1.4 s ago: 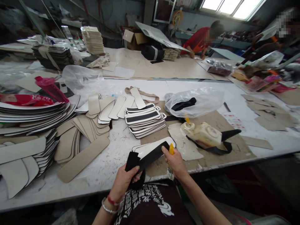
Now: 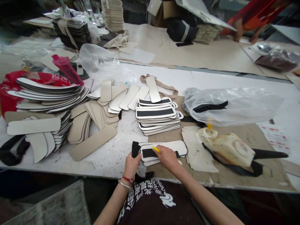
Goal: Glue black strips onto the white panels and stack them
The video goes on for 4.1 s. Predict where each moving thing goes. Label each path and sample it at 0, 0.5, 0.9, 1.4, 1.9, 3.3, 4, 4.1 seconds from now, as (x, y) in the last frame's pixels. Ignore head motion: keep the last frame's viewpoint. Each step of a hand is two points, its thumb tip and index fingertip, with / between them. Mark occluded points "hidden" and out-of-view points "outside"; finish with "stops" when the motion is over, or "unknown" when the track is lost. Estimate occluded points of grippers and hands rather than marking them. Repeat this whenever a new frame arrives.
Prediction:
yellow-handled glue brush: (157, 151) (153, 151) (182, 154) (180, 147) (178, 144) (184, 143) (188, 145) (188, 145)
left hand: (142, 154)/(140, 155) (147, 148)/(145, 147) unknown
right hand: (154, 150)/(157, 152) (155, 153)/(156, 150) (181, 155)/(181, 154) (178, 148)/(181, 148) (177, 146)/(180, 145) (181, 142)/(185, 145) (182, 148)/(187, 147) (183, 148)/(187, 147)

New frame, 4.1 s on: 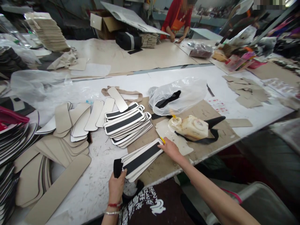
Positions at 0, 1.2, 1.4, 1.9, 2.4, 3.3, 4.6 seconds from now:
yellow-handled glue brush: (163, 141) (164, 146) (167, 144) (173, 146) (167, 147) (167, 149) (169, 150)
bunch of black strips: (118, 168) (120, 169) (120, 168) (112, 174) (103, 177) (106, 178) (98, 185)
black strip: (142, 158) (143, 158) (144, 159) (144, 162) (137, 163) (138, 165) (138, 168)
white rounded panel: (142, 158) (143, 158) (144, 159) (143, 163) (137, 164) (137, 166) (138, 169)
left hand: (127, 169)/(124, 172) (126, 169)/(123, 168) (126, 169)/(123, 167) (118, 174)/(120, 179) (115, 175)/(114, 173) (116, 178)/(118, 173) (112, 186)/(115, 183)
right hand: (160, 146)/(163, 142) (162, 145)/(162, 142) (162, 146)/(163, 144) (164, 149)/(166, 150) (159, 149)/(161, 149) (160, 150)/(162, 153) (160, 153)/(160, 154)

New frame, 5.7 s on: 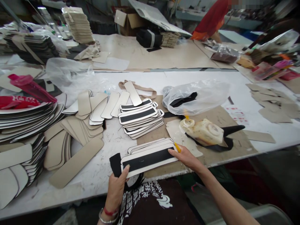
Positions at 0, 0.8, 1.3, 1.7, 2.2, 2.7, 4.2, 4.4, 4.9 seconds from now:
yellow-handled glue brush: (179, 149) (177, 148) (177, 147) (178, 149) (176, 144) (173, 144) (163, 114) (161, 114) (160, 147)
bunch of black strips: (116, 165) (115, 164) (115, 164) (116, 163) (116, 158) (114, 158) (110, 120) (107, 133) (125, 157)
black strip: (148, 159) (150, 160) (146, 161) (146, 159) (147, 155) (146, 154) (137, 112) stops
white rounded panel: (149, 159) (151, 160) (147, 161) (147, 160) (148, 156) (147, 155) (138, 113) stops
left hand: (129, 166)/(127, 164) (127, 167)/(126, 168) (128, 166)/(128, 164) (129, 164)/(128, 162) (127, 159)/(127, 156) (127, 157)/(126, 155) (119, 119)/(118, 125) (114, 134)/(114, 138) (132, 159)/(130, 162)

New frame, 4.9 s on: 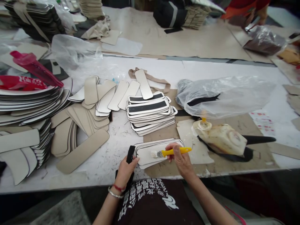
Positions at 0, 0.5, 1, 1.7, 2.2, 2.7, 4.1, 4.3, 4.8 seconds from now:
yellow-handled glue brush: (172, 152) (166, 159) (189, 157) (178, 164) (161, 165) (166, 165) (179, 170) (174, 171) (176, 168)
bunch of black strips: (131, 154) (134, 154) (134, 154) (135, 155) (134, 157) (134, 156) (134, 157) (134, 156) (127, 159)
left hand: (138, 158)/(135, 159) (139, 159)/(137, 161) (140, 159)/(138, 160) (141, 160)/(138, 161) (140, 161)/(139, 162) (139, 160)/(138, 161) (140, 160)/(138, 163) (140, 160)/(138, 163) (133, 162)/(135, 165)
right hand: (177, 145)/(168, 149) (160, 156)/(161, 157) (183, 154)/(183, 155) (176, 160)/(173, 160) (160, 162)/(159, 163) (158, 162)/(159, 164) (175, 167)/(171, 165) (172, 167)/(169, 166) (169, 165)/(166, 167)

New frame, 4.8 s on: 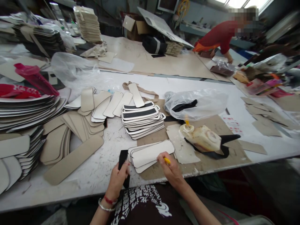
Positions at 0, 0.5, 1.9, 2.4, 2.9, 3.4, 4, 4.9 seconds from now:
yellow-handled glue brush: (167, 161) (147, 156) (140, 156) (138, 157) (174, 147) (170, 142) (170, 142) (180, 141)
bunch of black strips: (123, 160) (130, 163) (127, 159) (129, 157) (129, 156) stops
black strip: hidden (135, 159) (152, 157) (152, 156) (154, 154) stops
left hand: (129, 161)/(130, 166) (136, 167)/(139, 176) (132, 162)/(132, 164) (135, 160)/(133, 162) (136, 159)/(133, 162) stops
right hand: (161, 158)/(159, 162) (139, 158)/(143, 163) (140, 159)/(142, 158) (138, 158)/(141, 157) (170, 150)/(171, 151) (170, 145)/(170, 145) (169, 144)/(170, 145) (177, 142)/(179, 144)

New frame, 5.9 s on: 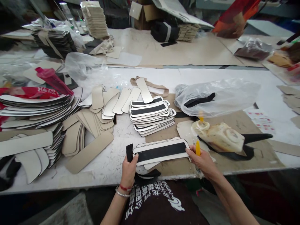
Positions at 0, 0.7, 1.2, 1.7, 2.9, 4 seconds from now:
yellow-handled glue brush: (194, 150) (184, 162) (185, 162) (182, 165) (184, 158) (184, 149)
bunch of black strips: (129, 153) (123, 155) (120, 155) (123, 156) (114, 152) (121, 147)
white rounded panel: (161, 152) (152, 157) (151, 158) (151, 159) (145, 153) (153, 149)
black strip: (161, 151) (152, 157) (152, 158) (151, 159) (146, 152) (153, 149)
left hand: (137, 155)/(135, 152) (129, 156)/(129, 152) (128, 156)/(127, 152) (127, 157)/(127, 154) (128, 152)/(126, 150) (133, 147)/(131, 145)

